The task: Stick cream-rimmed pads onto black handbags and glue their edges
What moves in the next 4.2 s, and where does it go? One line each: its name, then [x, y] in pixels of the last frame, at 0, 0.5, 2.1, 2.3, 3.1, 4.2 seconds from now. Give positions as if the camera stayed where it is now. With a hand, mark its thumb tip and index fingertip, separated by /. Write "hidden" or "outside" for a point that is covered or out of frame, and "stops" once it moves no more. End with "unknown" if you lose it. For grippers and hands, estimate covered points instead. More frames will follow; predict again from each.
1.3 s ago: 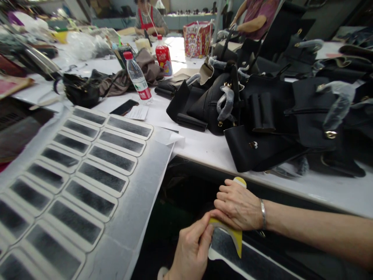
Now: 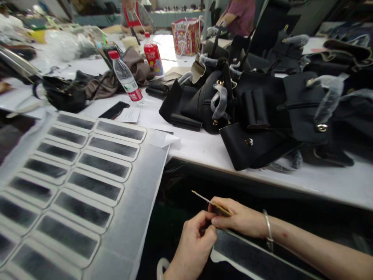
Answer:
yellow scraper tool: [217, 206] [222, 207] outside [212, 278] [216, 274] [237, 271]
black handbag: [256, 257] [270, 267] [267, 259] stops
right hand: [210, 224]/[212, 217] [215, 222]/[215, 218] [208, 265]/[190, 258] [210, 261]/[191, 254] [214, 257]/[190, 264] [225, 253]/outside

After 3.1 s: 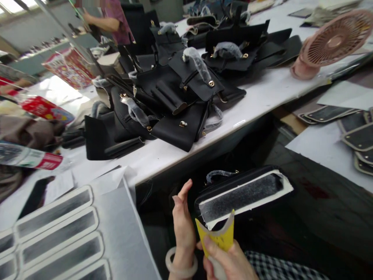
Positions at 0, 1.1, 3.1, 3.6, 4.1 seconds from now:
yellow scraper tool: [217, 241] [229, 223] [227, 247] [219, 237] [212, 229]
black handbag: [242, 194] [242, 194] [216, 195] [215, 201] [213, 207]
left hand: [181, 194]/[195, 185] [207, 184]/[215, 189] [228, 249]/[191, 201] unknown
right hand: [205, 233]/[200, 255] [211, 221]/[218, 256] [203, 228]/[195, 230] unknown

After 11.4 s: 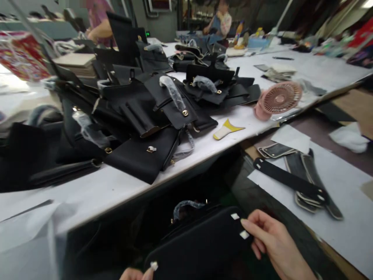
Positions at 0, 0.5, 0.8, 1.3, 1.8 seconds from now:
black handbag: [192, 227] [192, 227] [192, 227] [192, 227] [202, 229]
black base panel with studs: [201, 250] [209, 242] [203, 249] [195, 258] [207, 250]
right hand: [241, 217]/[249, 231] [243, 217]/[250, 232] [249, 221]/[237, 205] [226, 264]/[203, 253] [242, 212]/[233, 210]

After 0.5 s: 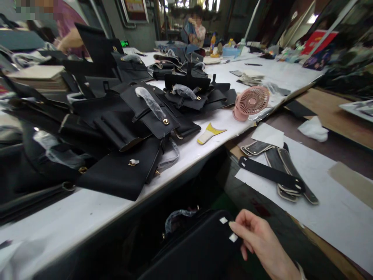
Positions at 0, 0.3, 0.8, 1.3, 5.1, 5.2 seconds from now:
black handbag: [184, 233] [184, 233] [184, 233] [192, 239] hidden hidden
black base panel with studs: [198, 253] [193, 262] [184, 275] [197, 262] hidden hidden
right hand: [229, 220]/[237, 233] [235, 222]/[222, 208] [216, 273]/[192, 267] [228, 214]/[221, 213] unknown

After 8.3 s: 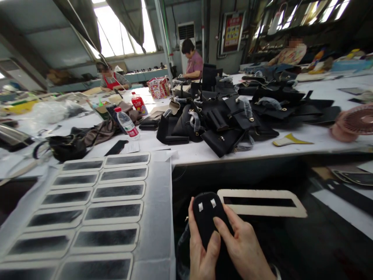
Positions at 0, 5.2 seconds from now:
left hand: [214, 226]/[193, 201] [212, 132]/[209, 133]

